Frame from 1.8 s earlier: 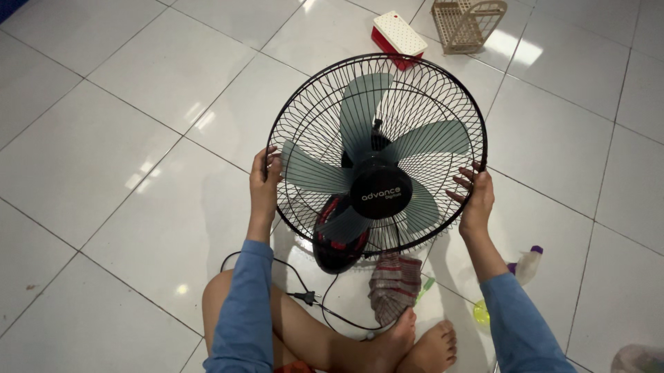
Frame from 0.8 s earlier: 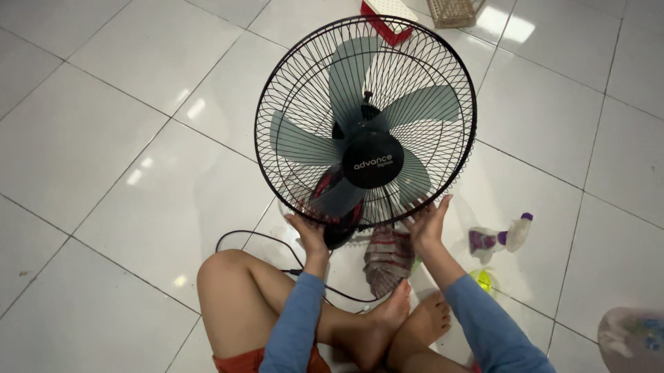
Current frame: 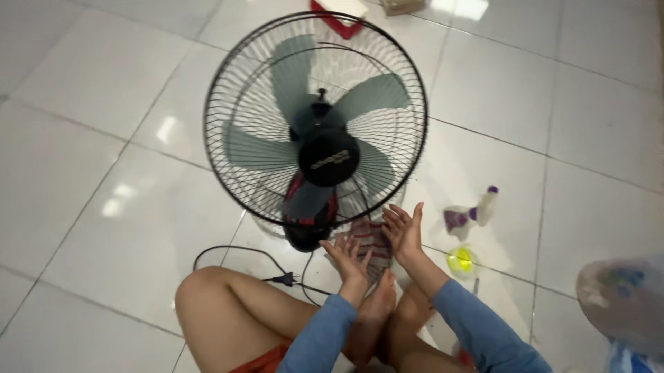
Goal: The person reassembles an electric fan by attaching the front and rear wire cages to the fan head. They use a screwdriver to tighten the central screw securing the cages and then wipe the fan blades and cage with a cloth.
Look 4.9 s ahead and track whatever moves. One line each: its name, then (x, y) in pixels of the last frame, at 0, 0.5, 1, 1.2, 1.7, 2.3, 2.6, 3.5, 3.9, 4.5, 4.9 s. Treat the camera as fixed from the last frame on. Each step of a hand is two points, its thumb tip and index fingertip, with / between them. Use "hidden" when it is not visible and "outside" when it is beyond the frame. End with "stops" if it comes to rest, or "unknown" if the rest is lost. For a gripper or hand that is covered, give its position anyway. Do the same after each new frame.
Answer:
black electric fan with wire cage: (316, 124) (316, 124) (316, 124) (316, 124) (316, 124) (316, 124) (323, 112) (332, 122) (335, 122) stops
red-handled screwdriver: hidden (469, 340) (469, 340) (474, 308) (485, 322) (416, 247) (397, 226) (396, 221) stops
left hand: (322, 242)/(343, 232) (415, 236)/(446, 231) (503, 285)/(509, 287) (496, 305)/(493, 298) (500, 304)/(501, 304) (377, 243)/(374, 231) (337, 227)/(327, 216) (340, 230)/(335, 229) stops
right hand: (424, 206)/(391, 206) (503, 239)/(467, 223) (518, 291)/(516, 284) (479, 315)/(496, 307) (485, 331)/(493, 320) (428, 258)/(429, 243) (405, 232)/(407, 222) (409, 225)/(406, 215) (408, 226)/(405, 213) (410, 215)/(411, 212) (416, 200)/(417, 212)

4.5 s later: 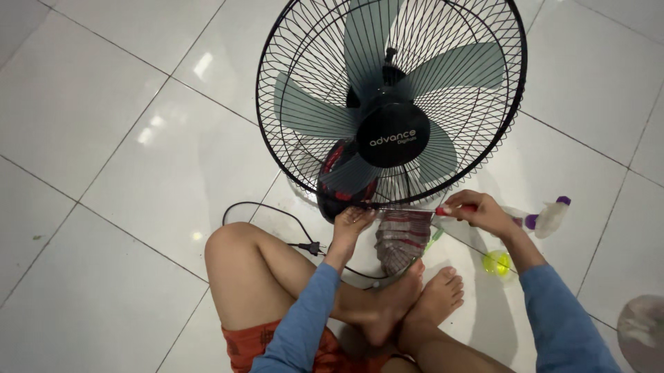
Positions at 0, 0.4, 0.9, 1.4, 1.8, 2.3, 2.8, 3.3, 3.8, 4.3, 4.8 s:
red-handled screwdriver: (430, 211) (430, 209) (429, 206) (430, 208) (430, 206) (429, 204) (425, 202) (425, 211) (425, 215) (414, 228) (376, 267)
left hand: (371, 216)/(367, 213) (371, 216)/(369, 212) (369, 216)/(366, 213) (370, 215)/(367, 212) (369, 215)/(367, 210) (368, 214)/(364, 206) (367, 214)/(363, 205) (365, 214)/(363, 207) (364, 214)/(362, 205) (353, 216)/(348, 203) (355, 214)/(352, 209)
right hand: (451, 213)/(452, 208) (461, 197)/(458, 210) (455, 207)/(452, 201) (453, 207)/(456, 208) (462, 200)/(455, 199) (476, 191)/(462, 195) (464, 206)/(462, 186) (466, 194)/(461, 204) (467, 207)/(455, 224) (437, 241)/(439, 235) (374, 266)/(371, 255)

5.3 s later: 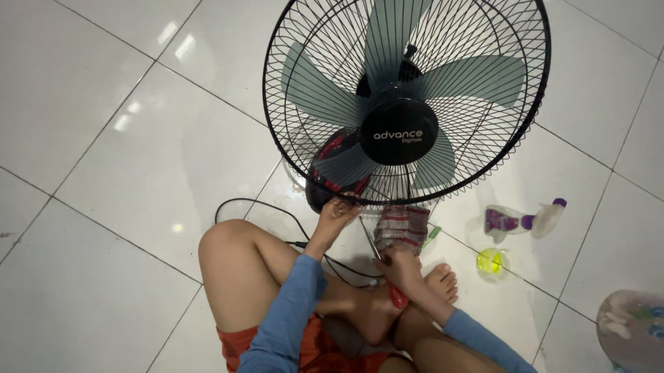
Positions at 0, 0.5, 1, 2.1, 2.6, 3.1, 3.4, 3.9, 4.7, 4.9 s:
red-handled screwdriver: (382, 263) (417, 228) (418, 223) (386, 235) stops
left hand: (358, 211)/(356, 198) (360, 212)/(358, 199) (358, 212)/(358, 200) (334, 202)/(335, 197) stops
right hand: (378, 262)/(384, 259) (417, 233)/(416, 223) (417, 231)/(413, 216) (393, 250)/(397, 236) (394, 247)/(397, 235) (398, 246)/(399, 239) (388, 251)/(397, 240) (387, 249)/(398, 238) (395, 245)/(395, 232) (391, 245)/(400, 231)

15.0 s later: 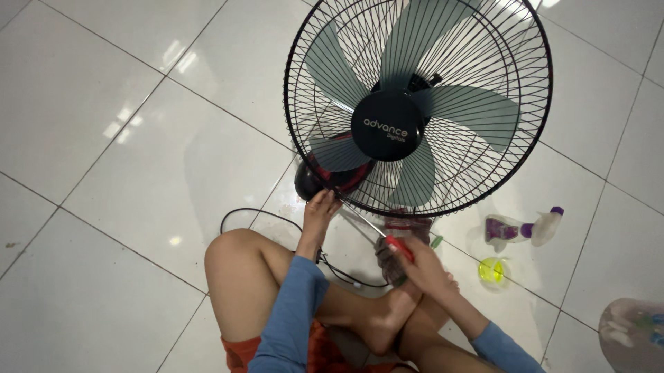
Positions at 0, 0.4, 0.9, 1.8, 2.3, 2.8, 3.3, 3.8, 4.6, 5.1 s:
left hand: (330, 194)/(335, 193) (333, 193)/(335, 195) (337, 196)/(342, 197) (334, 195)/(338, 193) (336, 196)/(341, 192) stops
right hand: (392, 249)/(394, 238) (396, 248)/(397, 243) (399, 249)/(408, 235) (400, 248)/(407, 237) (403, 250)/(411, 239) (399, 251)/(405, 238) (397, 245)/(401, 240) (402, 244)/(404, 237) (404, 249)/(413, 238) (399, 260)/(407, 243)

